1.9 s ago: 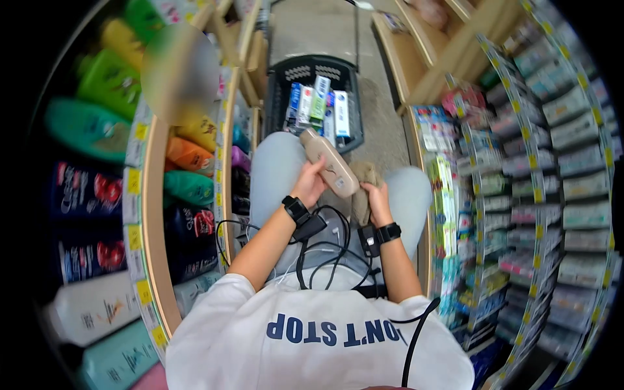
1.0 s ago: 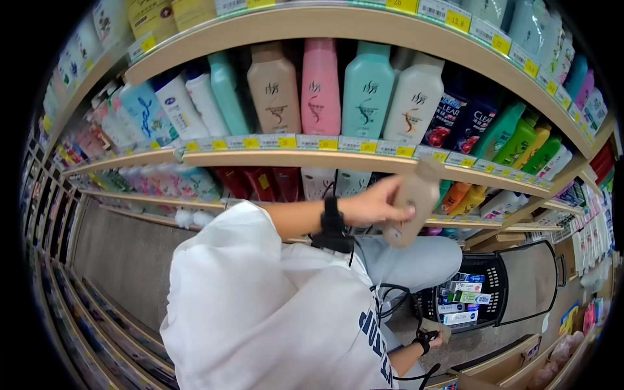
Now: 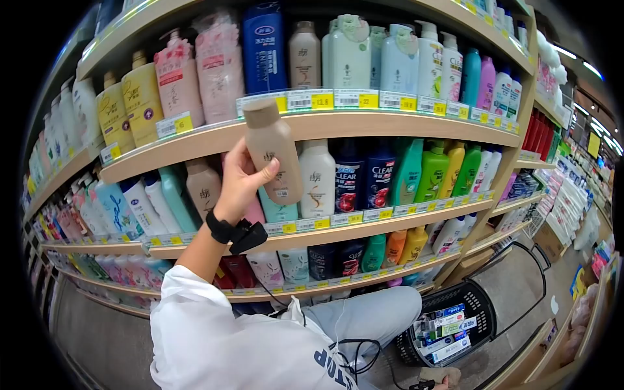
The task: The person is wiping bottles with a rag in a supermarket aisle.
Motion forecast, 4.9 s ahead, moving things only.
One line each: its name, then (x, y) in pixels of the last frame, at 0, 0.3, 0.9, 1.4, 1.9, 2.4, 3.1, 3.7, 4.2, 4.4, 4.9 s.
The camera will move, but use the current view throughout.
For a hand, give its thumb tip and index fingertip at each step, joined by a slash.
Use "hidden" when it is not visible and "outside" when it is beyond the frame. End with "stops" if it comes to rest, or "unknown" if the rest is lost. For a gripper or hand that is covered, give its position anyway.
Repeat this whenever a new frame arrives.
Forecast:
beige shampoo bottle: (272, 154) (260, 32) (310, 54) (313, 58) (305, 56) (308, 54) (372, 84) hidden hidden hidden hidden
tan rag: hidden hidden hidden hidden hidden hidden (443, 376) (447, 378) (440, 365) (435, 361) (435, 361)
left hand: (280, 162)/(272, 134) (256, 37)/(244, 22) (317, 57)/(300, 32) (311, 44)/(309, 8) (303, 22)/(306, 9) (306, 18)/(309, 8) (328, 119)/(336, 108) (392, 320)/(407, 309) (418, 317)/(425, 310) (417, 311)/(426, 296) (408, 320)/(419, 299)

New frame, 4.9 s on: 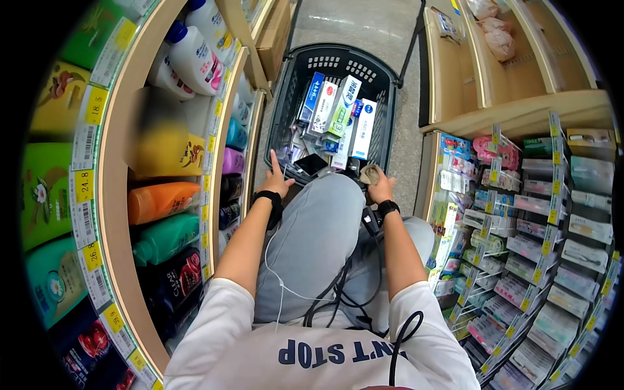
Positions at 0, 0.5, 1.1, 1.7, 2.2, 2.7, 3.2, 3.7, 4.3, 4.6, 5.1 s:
tan rag: (370, 175) (369, 169) (381, 165) (516, 162) outside outside outside outside outside outside (389, 114)
black wheeled shopping basket: (333, 115) (336, 113) (342, 95) (342, 95) (342, 95) (342, 95) (338, 96) (337, 99) (343, 69) (338, 86) (340, 104)
left hand: (292, 182)/(269, 152) (286, 173)/(269, 142) (288, 161)/(278, 135) (219, 171)/(221, 170) (239, 212)/(241, 212) (427, 343)/(432, 343) (453, 330)/(440, 327) (502, 337)/(495, 346) (351, 359)/(345, 352) (277, 343)/(271, 330) (250, 370)/(246, 357)
right hand: (370, 184)/(372, 168) (372, 177)/(377, 162) (383, 174)/(384, 165) (508, 161)/(506, 158) outside outside outside outside outside outside (409, 120)/(409, 109)

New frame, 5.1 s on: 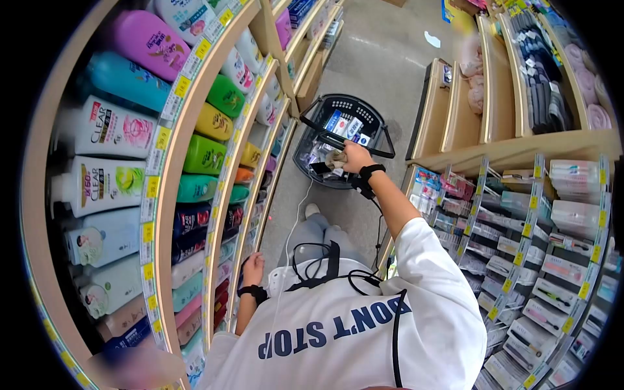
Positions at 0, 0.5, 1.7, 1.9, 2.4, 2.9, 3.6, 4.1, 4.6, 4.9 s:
tan rag: (337, 160) (314, 216) (309, 387) (271, 379) (262, 373) (260, 369) (270, 389) outside outside outside
black wheeled shopping basket: (339, 141) (324, 172) (322, 223) (321, 224) (317, 224) (319, 224) (321, 258) (326, 269) (322, 303) (319, 316)
left hand: (260, 260)/(260, 254) (273, 252)/(272, 247) (338, 212)/(333, 194) (331, 194)/(322, 178) (316, 173)/(316, 160) (338, 194)/(325, 187) (336, 265)/(326, 260) (331, 291)/(328, 284) (328, 333)/(322, 333) (323, 343)/(318, 340)
right hand: (344, 163)/(346, 159) (326, 218)/(327, 212) (312, 387)/(309, 387) (276, 378)/(271, 377) (266, 371)/(263, 370) (265, 367)/(262, 366) (272, 389)/(270, 388) outside outside outside

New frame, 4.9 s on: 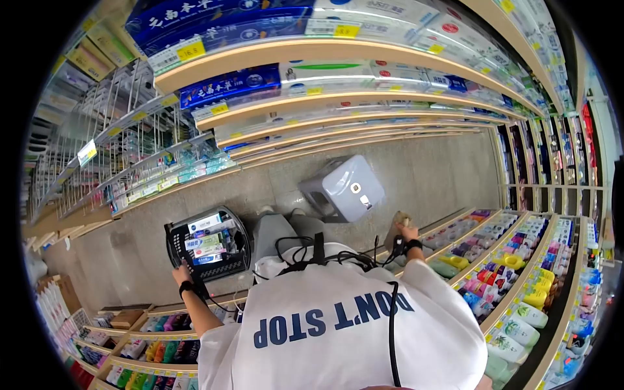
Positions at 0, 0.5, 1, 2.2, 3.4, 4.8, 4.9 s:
tan rag: (400, 222) (400, 236) (402, 255) (450, 205) (464, 179) (420, 130) (410, 128)
black wheeled shopping basket: (211, 244) (224, 240) (225, 239) (275, 217) (327, 208) stops
left hand: (183, 261)/(186, 266) (196, 251)/(199, 257) (196, 256)/(196, 263) (280, 218)/(278, 223) (342, 217)/(343, 221) (309, 284)/(294, 298) (314, 285)/(297, 301)
right hand: (396, 222)/(402, 226) (396, 235)/(399, 235) (398, 254)/(400, 260) (450, 204)/(450, 207) (462, 181)/(462, 181) (422, 137)/(419, 132) (414, 135)/(410, 129)

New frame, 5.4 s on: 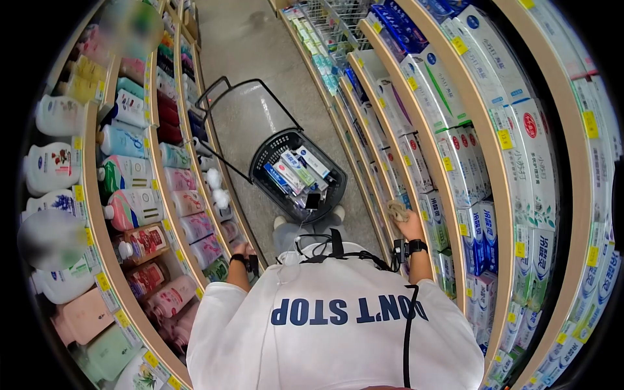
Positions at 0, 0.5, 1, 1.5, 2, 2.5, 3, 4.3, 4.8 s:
tan rag: (397, 212) (354, 220) (345, 240) (345, 240) (353, 249) (350, 244) (348, 215) (383, 216) (344, 208)
left hand: (244, 240)/(246, 241) (309, 270)/(299, 258) (308, 273)/(293, 256) (307, 270)/(293, 248) (310, 273)/(293, 249) (312, 274)/(292, 252) (300, 274)/(280, 251) (299, 273)/(280, 252) (301, 270)/(284, 249)
right hand: (392, 217)/(397, 214) (352, 211)/(352, 212) (340, 233)/(344, 235) (337, 234)/(347, 232) (348, 245)/(351, 243) (345, 241)/(346, 233) (347, 218)/(351, 211) (386, 220)/(385, 210) (342, 207)/(342, 196)

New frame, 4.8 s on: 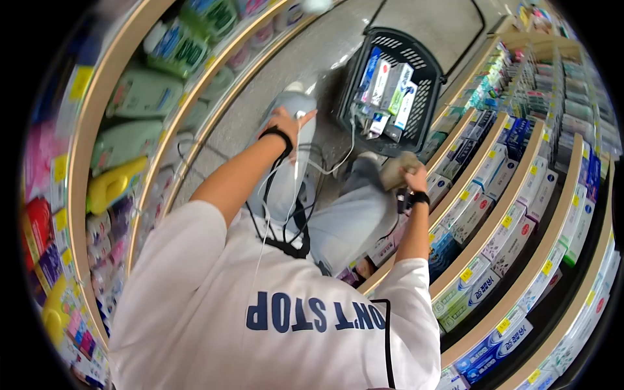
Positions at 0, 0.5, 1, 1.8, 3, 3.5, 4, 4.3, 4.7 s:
tan rag: (398, 171) (364, 147) (334, 149) (385, 219) (389, 214) (388, 213) (419, 232) (388, 233) (371, 234)
black wheeled shopping basket: (390, 93) (393, 93) (386, 112) stops
green and white toothpaste box: (398, 89) (398, 89) (398, 89) (398, 89) (387, 112) (396, 123) (406, 202) (389, 240) (378, 243)
left hand: (289, 158)/(313, 111) (298, 163)/(323, 105) (291, 163)/(309, 103) (307, 168)/(323, 111) (387, 134)/(383, 111) (397, 140)/(397, 134) (392, 236)/(418, 211) (369, 176)/(379, 177) (331, 222)/(346, 211)
right hand: (401, 169)/(410, 161) (366, 155)/(368, 151) (332, 160)/(337, 155) (388, 229)/(388, 224) (399, 221)/(394, 220) (399, 223)/(394, 217) (419, 235)/(420, 217) (405, 260)/(403, 241) (391, 259)/(390, 240)

